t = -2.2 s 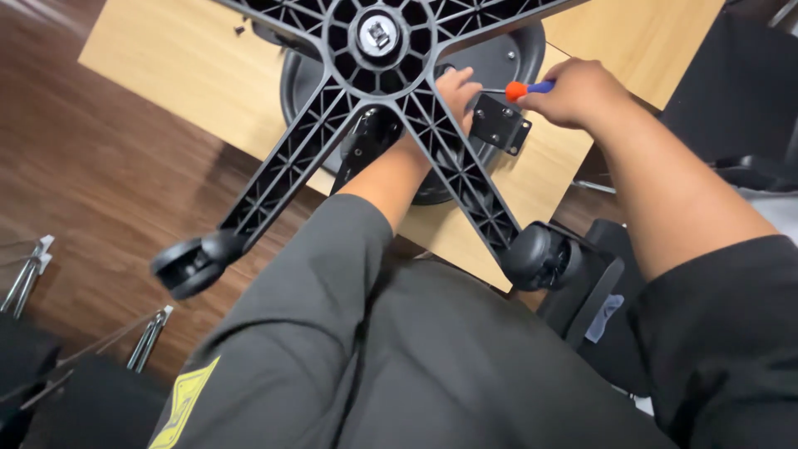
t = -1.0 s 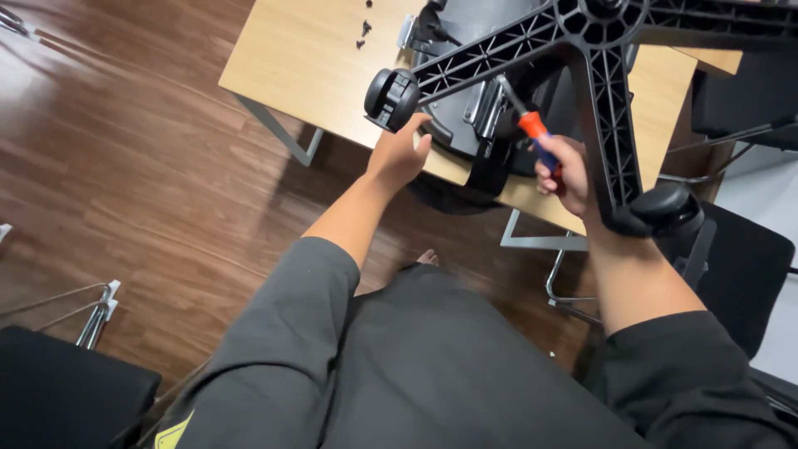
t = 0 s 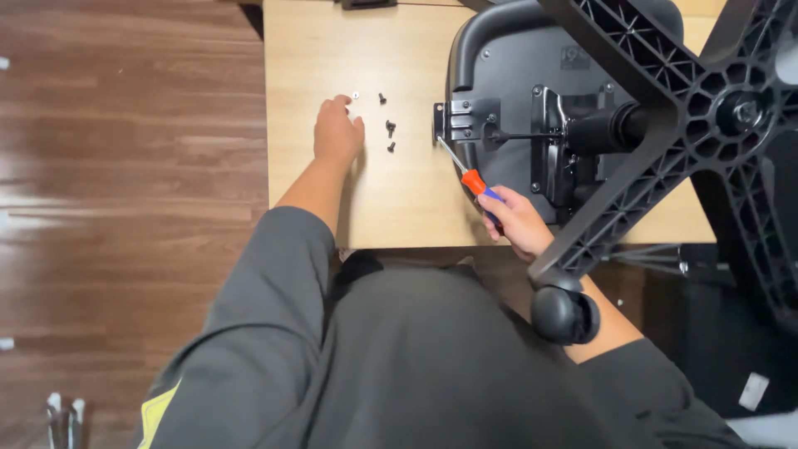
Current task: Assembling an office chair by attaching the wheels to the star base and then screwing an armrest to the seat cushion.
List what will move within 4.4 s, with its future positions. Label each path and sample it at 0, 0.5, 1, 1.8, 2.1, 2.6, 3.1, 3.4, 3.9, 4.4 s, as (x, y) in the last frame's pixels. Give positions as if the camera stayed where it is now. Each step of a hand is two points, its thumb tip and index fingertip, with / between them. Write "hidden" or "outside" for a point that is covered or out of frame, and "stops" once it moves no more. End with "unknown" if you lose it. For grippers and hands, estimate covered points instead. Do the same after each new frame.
orange and blue screwdriver: (474, 182) (497, 193) (559, 191) (611, 219) (618, 222) (604, 216) (621, 218) (617, 235) (675, 233) (676, 230)
small silver screw: (355, 95) hidden hidden hidden hidden hidden (618, 202) (594, 197) (593, 196) (610, 205)
left hand: (359, 120)/(350, 103) (331, 88)/(329, 89) (479, 139)/(477, 133) (589, 190)/(595, 183) (592, 189)/(597, 182) (587, 187)/(583, 183) (585, 201)/(575, 197) (565, 197)/(557, 186) (564, 191)/(562, 179) (573, 200)/(573, 188)
right hand: (482, 198)/(478, 204) (504, 209)/(499, 211) (563, 216)/(557, 212) (612, 209)/(608, 219) (621, 212)/(612, 217) (610, 242)/(605, 256) (633, 242)/(618, 243) (626, 265)/(626, 254) (684, 258)/(705, 235) (691, 253)/(700, 230)

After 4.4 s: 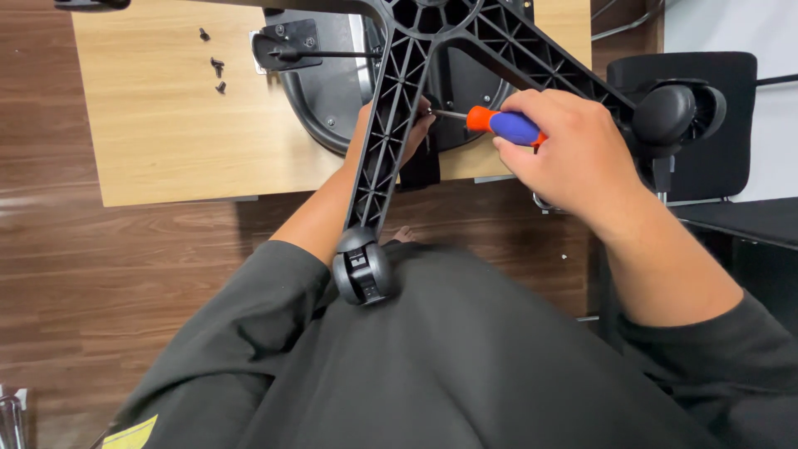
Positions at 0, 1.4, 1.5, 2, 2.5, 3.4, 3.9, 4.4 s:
orange and blue screwdriver: (481, 120) (457, 101) (463, 86) (440, 118) (436, 125) (439, 125) (448, 107) (440, 121)
left hand: (429, 118)/(424, 105) (435, 127)/(436, 104) (438, 127)/(435, 103) (435, 126)/(439, 99) (429, 129)/(430, 109) (432, 130)/(438, 105) (430, 132)/(434, 109) (427, 133)/(432, 111)
right hand: (499, 140)/(503, 115) (434, 135)/(440, 115) (434, 121)/(453, 103) (441, 132)/(448, 96) (434, 137)/(435, 95) (443, 135)/(442, 94) (440, 124)/(460, 83) (445, 120)/(456, 99)

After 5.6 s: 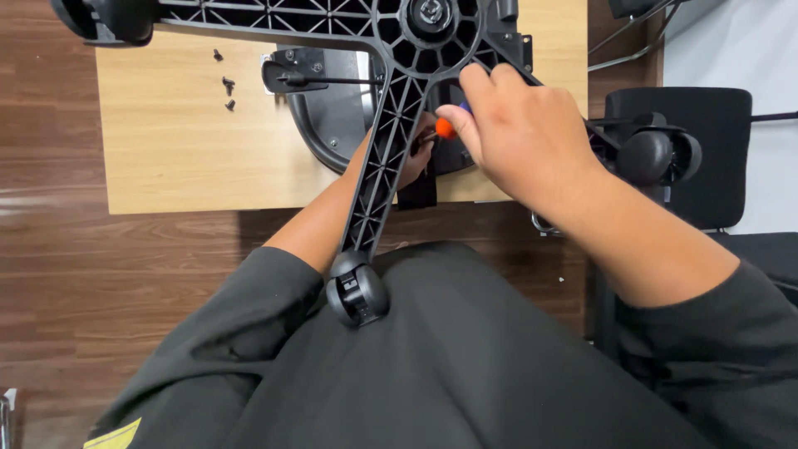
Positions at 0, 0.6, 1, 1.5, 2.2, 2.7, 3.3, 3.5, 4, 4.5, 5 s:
right hand: (443, 129)/(467, 103) (452, 130)/(464, 94) (444, 144)/(452, 110) (447, 149)/(459, 102) (449, 136)/(465, 111) (451, 138)/(454, 108) (455, 132)/(464, 107) (450, 142)/(452, 108) (450, 144)/(451, 103) (445, 130)/(459, 98) (454, 134)/(471, 109)

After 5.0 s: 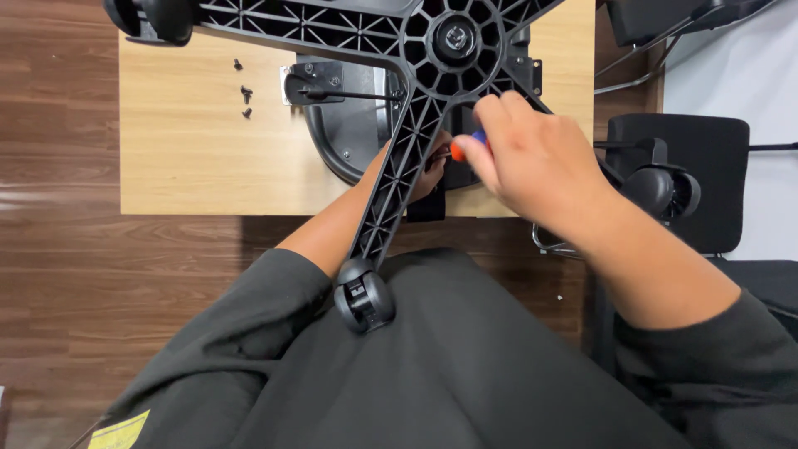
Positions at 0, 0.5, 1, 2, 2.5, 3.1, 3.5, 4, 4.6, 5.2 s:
orange and blue screwdriver: (459, 150) (460, 147) (457, 151) (458, 151) (451, 146) (428, 98) outside outside outside outside
left hand: (441, 160)/(448, 146) (440, 162)/(447, 148) (441, 162)/(448, 144) (432, 158)/(449, 138) (437, 158)/(450, 136) (370, 128)/(373, 111) (229, 72)/(229, 62) (173, 11)/outside outside outside
right hand: (464, 152)/(481, 128) (466, 151)/(474, 128) (464, 160)/(471, 128) (460, 149)/(475, 108) (453, 154)/(466, 130) (436, 90)/(461, 60) outside outside outside outside

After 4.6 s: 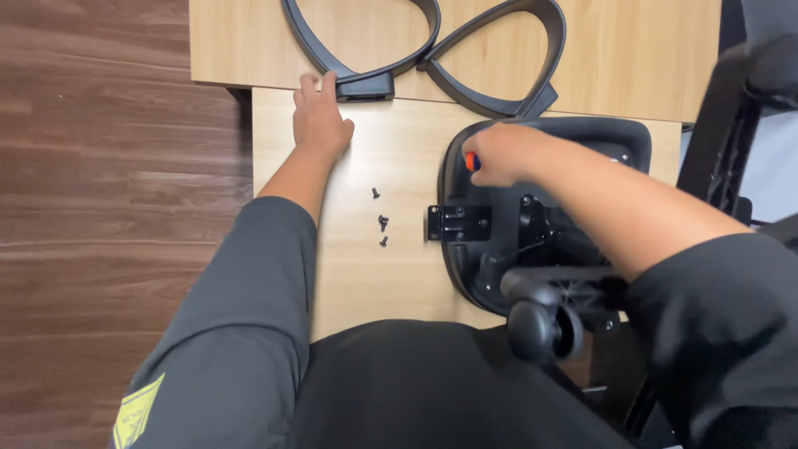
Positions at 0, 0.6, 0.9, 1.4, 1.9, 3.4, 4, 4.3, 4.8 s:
orange and blue screwdriver: (473, 161) (436, 165) (436, 180) (439, 175) (449, 186) (466, 175) (478, 126) stops
black office chair seat with wheeled star base: (567, 224) (567, 224) (567, 224) (569, 175) (577, 174) (578, 191) (601, 182) (599, 172) (606, 158)
black loop armrest: (362, 56) (350, 40) (339, 41) (317, 59) (317, 84) (344, 146) (336, 149) (342, 149) (390, 189)
left hand: (346, 126)/(333, 77) (348, 99)/(348, 63) (353, 102)/(346, 73) (352, 103)/(337, 93) (345, 119)/(321, 107) (335, 120)/(322, 118) (330, 121)/(285, 115) (328, 120)/(337, 122) (372, 183)/(379, 178)
right hand: (476, 179)/(471, 160) (445, 178)/(434, 158) (444, 192)/(440, 178) (446, 186)/(440, 176) (456, 192)/(447, 187) (457, 188)/(457, 176) (460, 144)/(478, 112) (460, 148)/(477, 117) (465, 150)/(479, 122)

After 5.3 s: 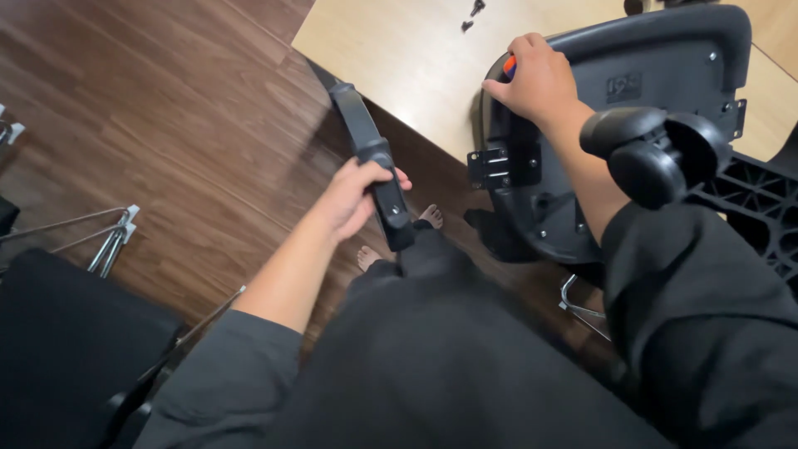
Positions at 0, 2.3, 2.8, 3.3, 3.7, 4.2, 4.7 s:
orange and blue screwdriver: (510, 66) (519, 12) (469, 33) (403, 61) (480, 194) (483, 183) (481, 187)
black office chair seat with wheeled star base: (623, 143) (608, 159) stops
black loop armrest: (374, 165) (430, 169) (439, 167) (443, 168) (451, 168) (456, 172) (457, 172)
small black screw: (466, 25) hidden hidden hidden hidden (483, 169) (476, 168)
left hand: (384, 169)/(388, 159) (453, 180)/(440, 164) (457, 180)/(440, 168) (461, 181)/(445, 170) (465, 188)/(457, 176) stops
right hand: (489, 82)/(515, 52) (460, 15)/(461, 6) unknown

